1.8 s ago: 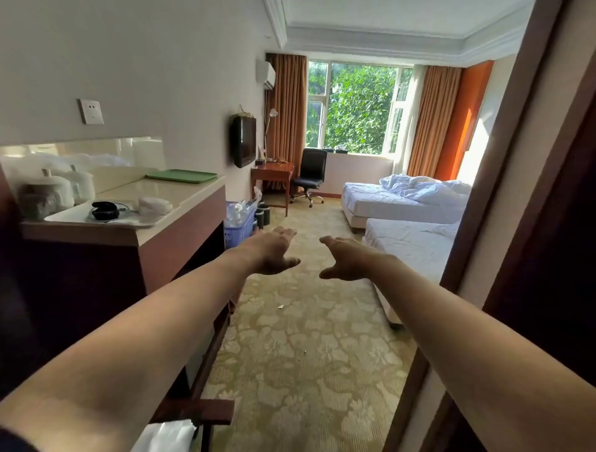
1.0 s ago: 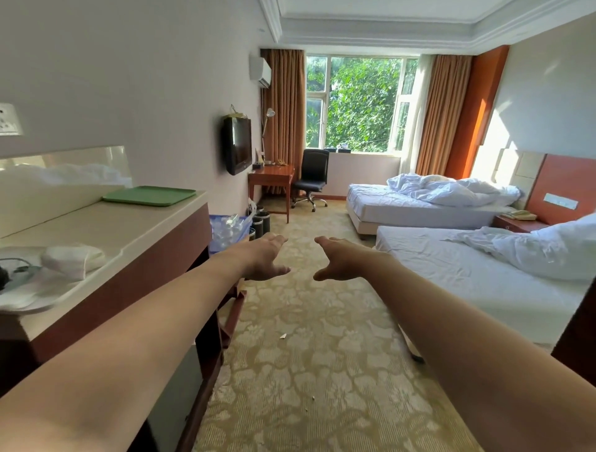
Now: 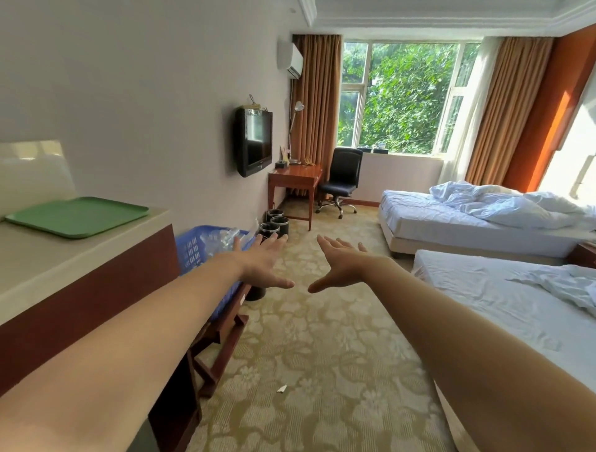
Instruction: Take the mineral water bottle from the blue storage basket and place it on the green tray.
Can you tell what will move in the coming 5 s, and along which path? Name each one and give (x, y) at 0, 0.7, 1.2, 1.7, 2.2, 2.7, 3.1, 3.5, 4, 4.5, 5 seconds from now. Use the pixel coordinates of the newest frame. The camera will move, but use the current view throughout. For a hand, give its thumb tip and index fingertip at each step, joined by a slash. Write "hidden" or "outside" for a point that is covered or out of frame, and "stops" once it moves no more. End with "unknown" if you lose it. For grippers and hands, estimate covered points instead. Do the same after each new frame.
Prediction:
clear water bottle with white cap: hidden hidden hidden hidden hidden hidden (223, 237) (217, 240) (219, 241) (214, 229) (187, 188)
clear water bottle with white cap: hidden hidden hidden hidden (231, 228) (231, 228) (231, 228) (227, 236) (231, 236) (229, 224) (202, 185)
left hand: (296, 281)/(287, 233) (277, 223)/(270, 197) (274, 204)/(263, 185) (254, 199)/(240, 185) (237, 204)/(221, 194) (232, 219)/(215, 216) (224, 239)/(213, 239) (216, 241)/(215, 244) (221, 247)/(220, 245) (220, 233)/(211, 233) (188, 193)/(179, 185)
right hand: (307, 287)/(317, 231) (286, 223)/(288, 194) (279, 201)/(274, 181) (255, 198)/(248, 183) (237, 202)/(228, 192) (234, 216)/(221, 211) (233, 236)/(221, 235) (233, 245)/(218, 243) (235, 243)/(223, 243) (233, 231)/(219, 233) (197, 191)/(187, 188)

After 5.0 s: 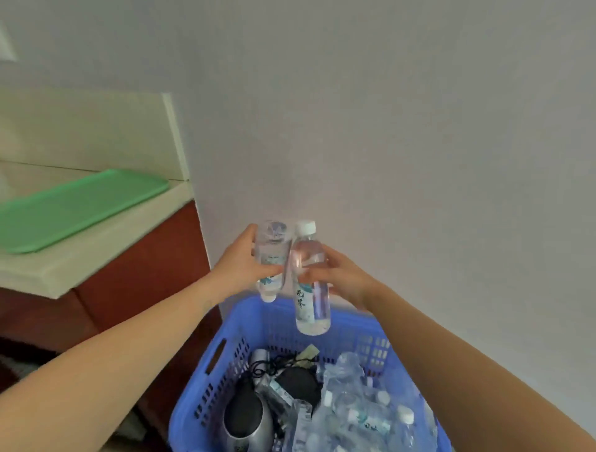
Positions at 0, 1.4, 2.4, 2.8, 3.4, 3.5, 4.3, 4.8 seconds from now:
clear water bottle with white cap: (271, 259) outside outside stops
clear water bottle with white cap: (310, 280) (29, 161) (37, 154) stops
left hand: (282, 269)/(274, 239) outside/(30, 188) (48, 201)/(61, 160) (221, 232)/(235, 175) (381, 360)/(397, 310) (376, 383)/(392, 336) outside/(355, 428) outside/(357, 444)
right hand: (301, 283)/(296, 258) (22, 162)/(45, 148) (73, 178)/(105, 153) (242, 214)/(269, 188) (407, 356)/(431, 333) (406, 382)/(426, 361) (394, 429)/(387, 409) (416, 437)/(400, 411)

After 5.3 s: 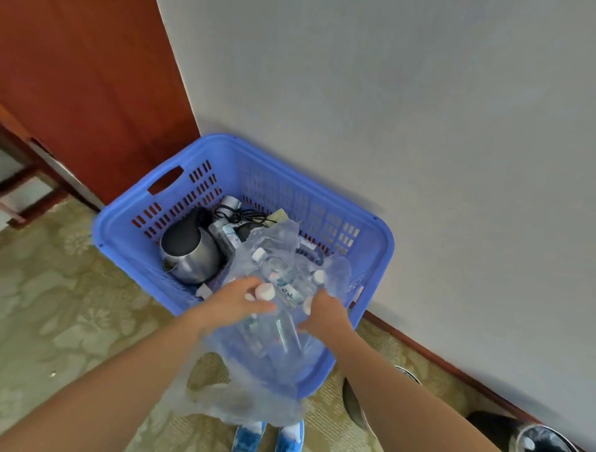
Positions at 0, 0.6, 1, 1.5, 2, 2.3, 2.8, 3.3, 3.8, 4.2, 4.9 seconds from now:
clear water bottle with white cap: (277, 328) (271, 306) (148, 172) hidden hidden outside outside outside outside outside outside
clear water bottle with white cap: (312, 322) (301, 299) (211, 169) hidden hidden outside outside outside outside outside outside
left hand: (278, 302)/(269, 296) (286, 287)/(266, 263) (136, 119)/(164, 144) unknown
right hand: (300, 323)/(315, 301) (284, 297)/(305, 273) (188, 137)/(205, 139) unknown

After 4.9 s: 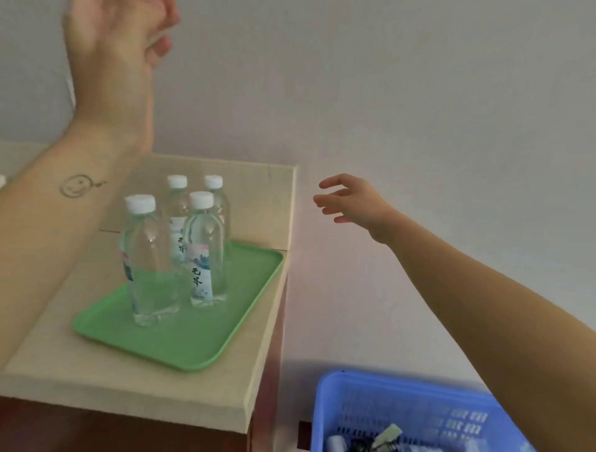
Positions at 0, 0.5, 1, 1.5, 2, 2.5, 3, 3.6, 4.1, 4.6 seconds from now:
left hand: (162, 7)/(152, 2) outside outside outside outside outside outside outside outside outside
right hand: (315, 201)/(320, 192) outside outside outside outside outside outside outside outside outside

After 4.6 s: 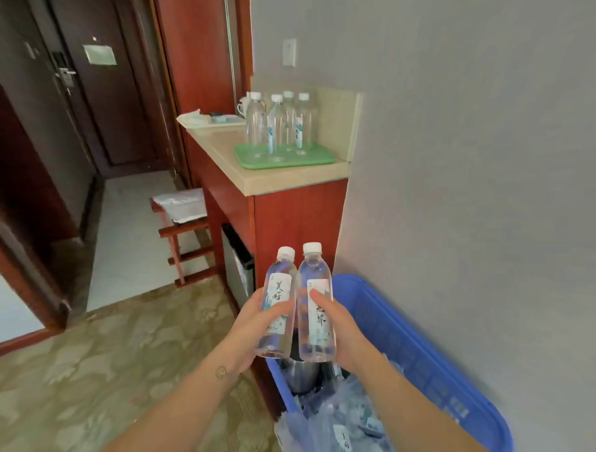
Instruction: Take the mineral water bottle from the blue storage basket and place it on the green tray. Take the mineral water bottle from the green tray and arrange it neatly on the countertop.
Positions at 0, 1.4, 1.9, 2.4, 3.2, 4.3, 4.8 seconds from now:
clear water bottle with white cap: (277, 304) (180, 147) (157, 131) (170, 124) (233, 111) (241, 118) (241, 118)
clear water bottle with white cap: (316, 304) (210, 152) (185, 140) (184, 130) (251, 129) stops
left hand: (295, 302)/(287, 289) (190, 144)/(179, 132) (168, 130)/(159, 119) (178, 124)/(179, 117) (240, 119)/(239, 102) (218, 104)/(224, 85) (204, 137)/(220, 109)
right hand: (307, 293)/(298, 294) (198, 141)/(202, 144) (172, 130)/(181, 135) (169, 120)/(183, 123) (240, 125)/(255, 118) (239, 140)/(255, 134) (232, 169)/(242, 164)

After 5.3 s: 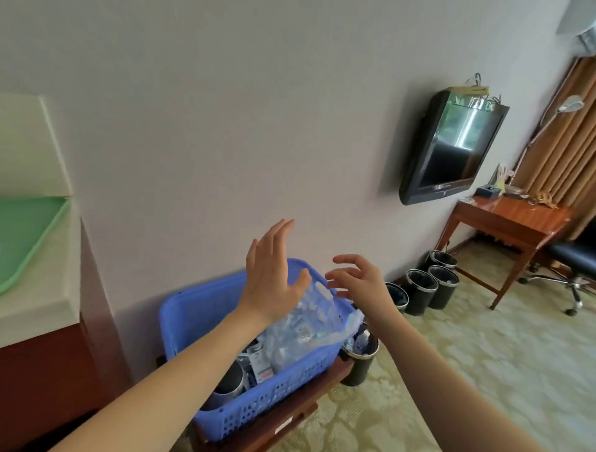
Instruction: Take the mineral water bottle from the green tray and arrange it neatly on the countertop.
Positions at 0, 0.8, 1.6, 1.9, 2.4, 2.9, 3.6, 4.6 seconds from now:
clear water bottle with white cap: hidden (306, 340) (306, 340) (312, 340) (307, 341) (313, 319) (297, 280) (132, 342)
clear water bottle with white cap: hidden hidden hidden hidden (316, 314) (313, 320) (309, 296) (159, 253)
left hand: (305, 266)/(291, 223) (306, 296)/(295, 270) (307, 321)/(298, 311) (303, 343)/(300, 335) (305, 351)/(294, 335) (316, 321)/(302, 324) (293, 279)/(282, 284) (44, 274)/(107, 280)
right hand: (333, 276)/(331, 264) (329, 288)/(326, 284) (322, 314)/(317, 315) (320, 323)/(315, 319) (308, 325)/(304, 309) (307, 313)/(305, 309) (293, 286)/(291, 282) (129, 182)/(141, 199)

